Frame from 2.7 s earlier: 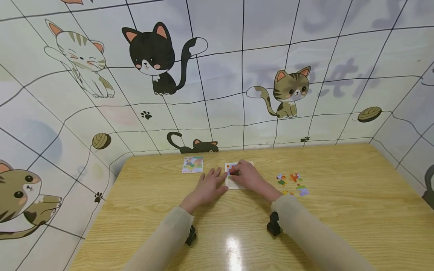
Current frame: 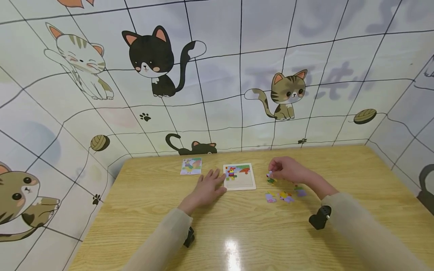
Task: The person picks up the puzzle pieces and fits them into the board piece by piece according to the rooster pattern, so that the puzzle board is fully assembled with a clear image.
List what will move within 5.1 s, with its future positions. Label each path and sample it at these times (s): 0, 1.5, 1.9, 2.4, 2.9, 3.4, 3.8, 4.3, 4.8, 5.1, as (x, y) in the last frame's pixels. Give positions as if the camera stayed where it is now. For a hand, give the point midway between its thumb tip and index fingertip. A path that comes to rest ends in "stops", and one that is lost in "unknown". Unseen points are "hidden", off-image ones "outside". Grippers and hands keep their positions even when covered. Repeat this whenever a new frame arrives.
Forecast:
green rooster-body puzzle piece: (271, 178) (239, 175) stops
right hand: (273, 175) (241, 173) (241, 172) (241, 174) (242, 170) (278, 161) (297, 172) (298, 177) (298, 178) (293, 175)

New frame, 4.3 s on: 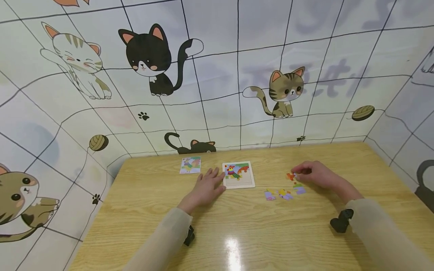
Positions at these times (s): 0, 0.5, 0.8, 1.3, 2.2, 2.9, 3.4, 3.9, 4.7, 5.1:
orange rooster-tail puzzle piece: (291, 176) (292, 175) (285, 172) (266, 169) (247, 172) stops
right hand: (297, 175) (297, 176) (291, 173) (273, 169) (254, 173) (249, 172) (249, 172) (248, 174) (254, 175) (264, 178)

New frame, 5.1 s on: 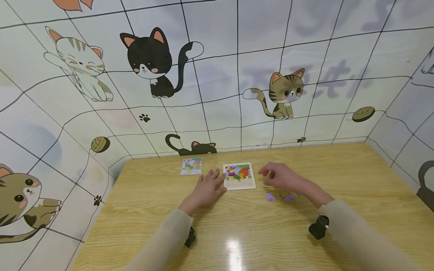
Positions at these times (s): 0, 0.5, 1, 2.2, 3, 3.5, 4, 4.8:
lilac corner puzzle piece: (270, 197) (270, 197) (269, 196) (251, 190) (234, 183) (230, 183) stops
right hand: (264, 179) (271, 192) (271, 196) (253, 187) (236, 180) (233, 180) stops

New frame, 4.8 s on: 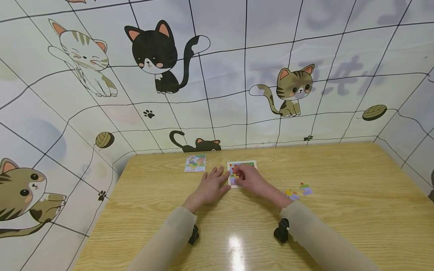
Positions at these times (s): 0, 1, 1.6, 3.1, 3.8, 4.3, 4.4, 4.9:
right hand: (237, 178) (236, 179) (236, 180) (290, 187) (290, 196) (292, 195) (293, 195) (289, 194)

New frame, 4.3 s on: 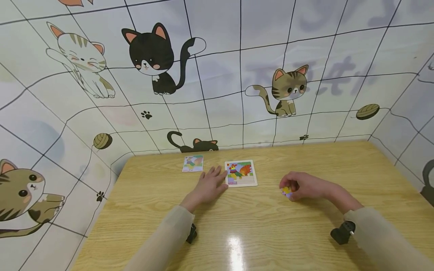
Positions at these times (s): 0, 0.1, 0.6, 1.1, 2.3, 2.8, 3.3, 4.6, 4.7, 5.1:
yellow and lilac puzzle piece: (287, 192) (287, 192) (284, 190) (279, 186) (245, 178) (241, 180) stops
right hand: (288, 194) (289, 193) (285, 192) (280, 186) (248, 176) (243, 178) stops

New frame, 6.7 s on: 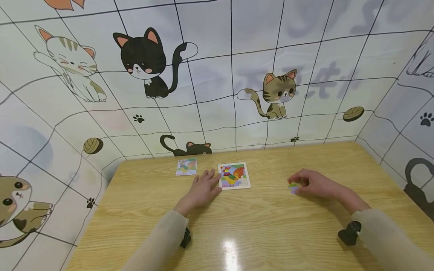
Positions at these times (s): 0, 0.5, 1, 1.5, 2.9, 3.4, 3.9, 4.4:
green and lilac corner puzzle piece: (294, 187) (294, 188) (291, 185) (274, 185) (241, 181) stops
right hand: (295, 186) (295, 187) (292, 185) (275, 183) (246, 178) stops

